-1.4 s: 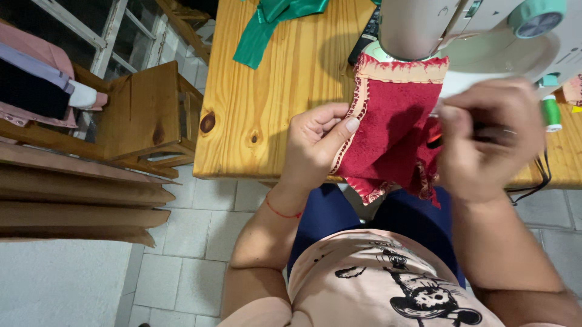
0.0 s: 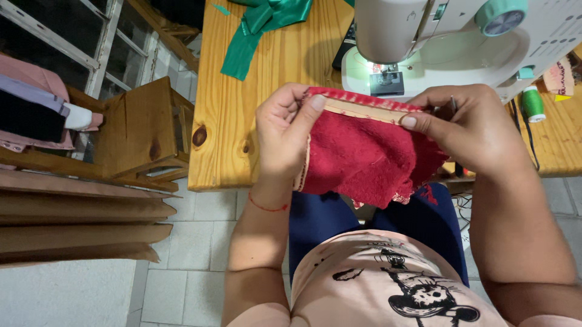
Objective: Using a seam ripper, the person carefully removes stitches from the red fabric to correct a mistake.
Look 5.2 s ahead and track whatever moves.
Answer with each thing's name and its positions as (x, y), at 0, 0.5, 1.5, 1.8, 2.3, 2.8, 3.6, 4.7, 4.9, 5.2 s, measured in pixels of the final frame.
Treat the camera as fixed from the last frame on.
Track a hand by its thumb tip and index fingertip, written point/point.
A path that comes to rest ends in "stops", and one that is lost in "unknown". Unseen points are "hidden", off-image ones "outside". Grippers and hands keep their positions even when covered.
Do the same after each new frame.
red fabric with peach trim: (371, 150) (342, 139) (353, 153) (331, 124) (314, 112) (314, 109) (291, 116) (332, 114) (321, 113) (320, 120)
scissors with red and black handles: (456, 134) (464, 135) (418, 134) (407, 133) (453, 106) (508, 131) (489, 106) (473, 156) (449, 129) (450, 129)
left hand: (321, 98)/(321, 99) (262, 76)/(264, 81) (384, 93)/(378, 94) (298, 30)/(304, 37) (178, 17)/(184, 16) (192, 35)/(191, 38) (390, 117)/(392, 109) (334, 47)/(335, 41) (274, 42)/(276, 40) (245, 68)/(247, 69)
right hand: (405, 119)/(404, 117) (420, 126)/(421, 121) (396, 102)/(397, 90) (378, 144)/(385, 143) (424, 114)/(431, 113) (446, 100)/(446, 89) (456, 92)/(478, 70) (406, 140)/(409, 134) (416, 132)/(418, 127) (417, 124)/(407, 116)

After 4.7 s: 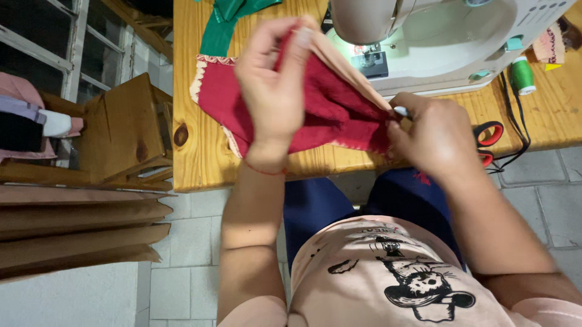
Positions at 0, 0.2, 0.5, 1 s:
red fabric with peach trim: (314, 104) (301, 104) (302, 111) (269, 111)
scissors with red and black handles: (464, 136) (438, 109) (438, 110) (419, 107)
left hand: (306, 32)/(307, 24) (241, 31)/(244, 29) (216, 62)/(219, 62) (372, 114)/(373, 110)
right hand: (394, 125)/(397, 118) (404, 115)/(405, 110) (404, 108)/(393, 99) (375, 111)/(382, 107)

